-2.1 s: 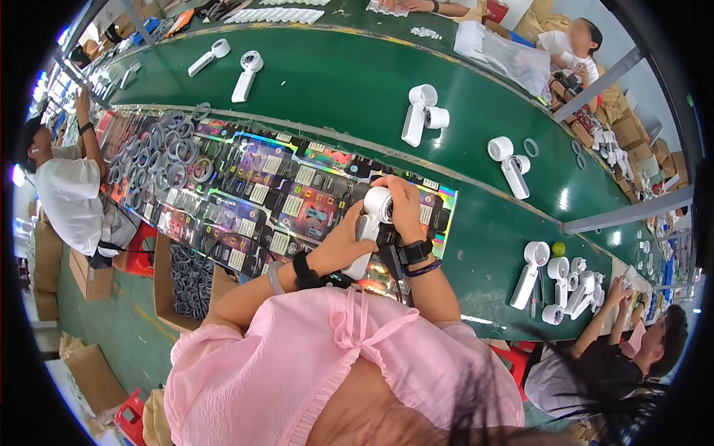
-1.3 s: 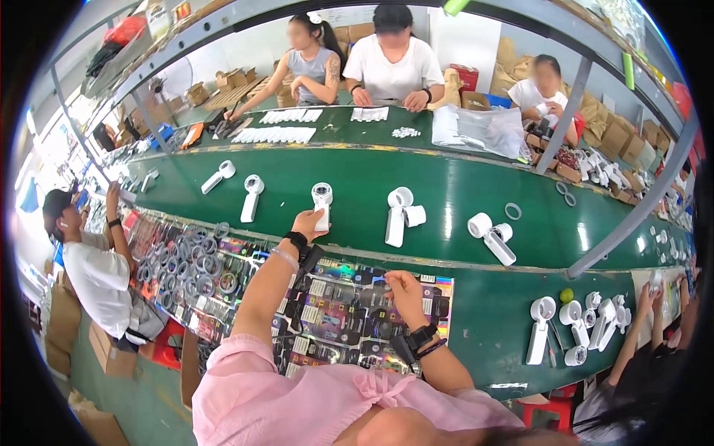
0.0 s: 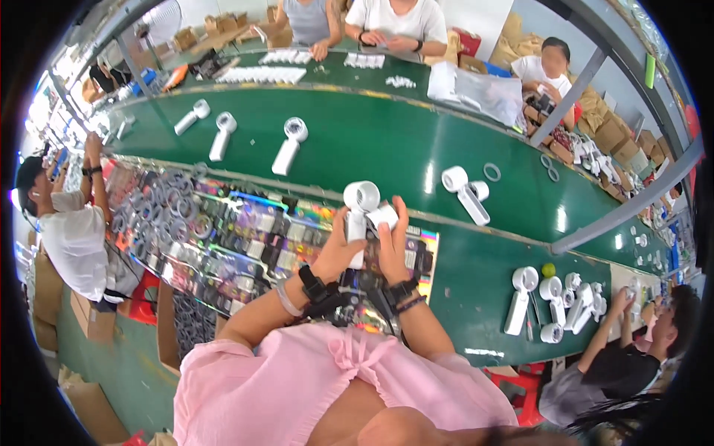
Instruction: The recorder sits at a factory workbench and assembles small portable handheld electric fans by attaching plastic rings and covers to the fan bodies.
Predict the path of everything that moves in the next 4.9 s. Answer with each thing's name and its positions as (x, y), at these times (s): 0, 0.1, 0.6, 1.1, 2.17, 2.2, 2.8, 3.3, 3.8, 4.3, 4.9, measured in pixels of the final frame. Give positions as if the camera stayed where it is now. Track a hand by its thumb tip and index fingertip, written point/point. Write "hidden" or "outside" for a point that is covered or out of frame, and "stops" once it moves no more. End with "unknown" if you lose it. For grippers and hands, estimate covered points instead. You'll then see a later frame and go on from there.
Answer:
white handheld fan: (358, 220) (353, 225) (367, 254) (373, 265) (372, 240) (374, 245) (367, 255) (336, 170) (311, 148) (300, 144) (300, 144)
white handheld fan: (465, 195) (465, 195) (465, 195) (465, 195) (465, 195) (465, 195) (465, 195) (465, 195) (465, 195) (431, 165) (448, 152)
left hand: (365, 244)/(351, 209) (360, 249)/(344, 212) (362, 283)/(354, 242) (369, 295)/(364, 256) (371, 251)/(373, 235) (377, 256)/(379, 236) (367, 266)/(376, 252) (330, 174)/(332, 177) (309, 152)/(297, 154) (405, 170)/(384, 160) (397, 164)/(377, 144)
right hand: (383, 223)/(399, 199) (388, 223)/(396, 200) (407, 220)/(380, 218) (403, 218)/(385, 234) (386, 224)/(393, 206) (387, 226)/(393, 209) (374, 234)/(380, 223) (383, 229)/(392, 209) (379, 230)/(381, 217) (383, 229)/(383, 220) (389, 224)/(393, 214)

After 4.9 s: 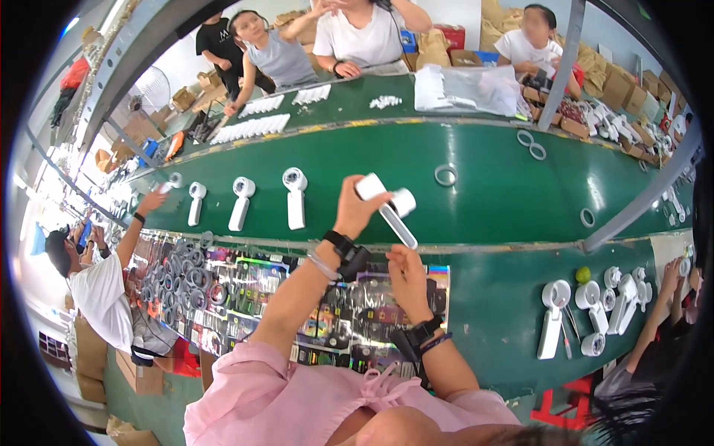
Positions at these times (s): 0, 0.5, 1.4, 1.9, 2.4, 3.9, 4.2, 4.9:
white handheld fan: (386, 209) (353, 260) (345, 335) (322, 347) (336, 339) (318, 352) (280, 355) (256, 368)
left hand: (389, 196)/(365, 178) (357, 215)/(360, 201) (363, 275)/(373, 272) (364, 287)/(375, 291) (368, 280)/(386, 274) (344, 272)/(370, 278) (342, 271)/(358, 273) (331, 302)/(343, 303)
right hand: (393, 262)/(395, 250) (386, 262)/(400, 227) (381, 274)/(376, 265) (370, 285)/(357, 279) (382, 263)/(368, 282) (365, 287)/(364, 266) (354, 299)/(354, 271) (351, 331)/(354, 299)

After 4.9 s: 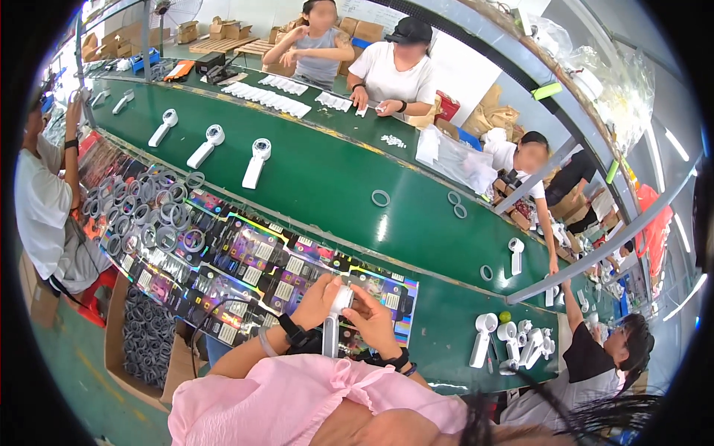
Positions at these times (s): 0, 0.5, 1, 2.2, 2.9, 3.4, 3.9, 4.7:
white handheld fan: (335, 316) (326, 322) (329, 324) (336, 325) (352, 307) (367, 273) (357, 261) (357, 261)
left hand: (338, 282)/(340, 287) (325, 294)/(329, 293) (331, 290)/(335, 294) (338, 297)/(341, 299) (361, 274)/(361, 276) (365, 230)/(378, 241) (360, 236)/(364, 243) (360, 234)/(365, 242)
right hand: (344, 312)/(352, 286) (334, 322)/(342, 294) (335, 328)/(347, 298) (344, 337)/(366, 312) (357, 311)/(380, 280) (375, 264)/(390, 240) (367, 248)/(372, 236) (368, 247)/(373, 237)

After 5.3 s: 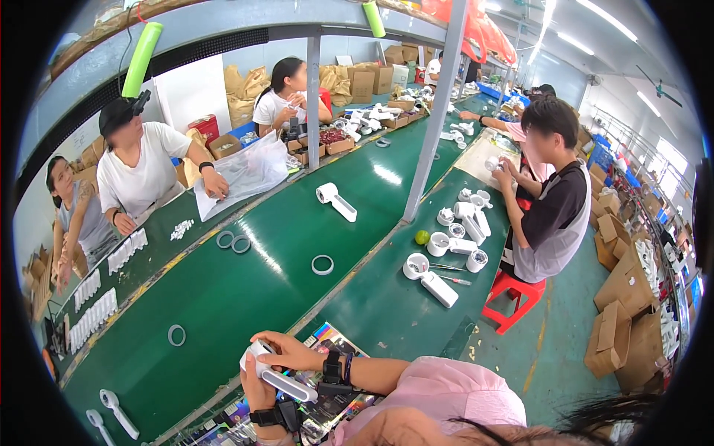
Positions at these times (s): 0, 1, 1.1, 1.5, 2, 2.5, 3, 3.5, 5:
left hand: (245, 354)/(255, 349) (245, 354)/(258, 350) (244, 354)/(258, 350) (244, 354)/(258, 351) (244, 354)/(258, 351) (245, 355)/(257, 349) (243, 357)/(258, 352) (255, 352)/(259, 346) (262, 350)/(251, 346)

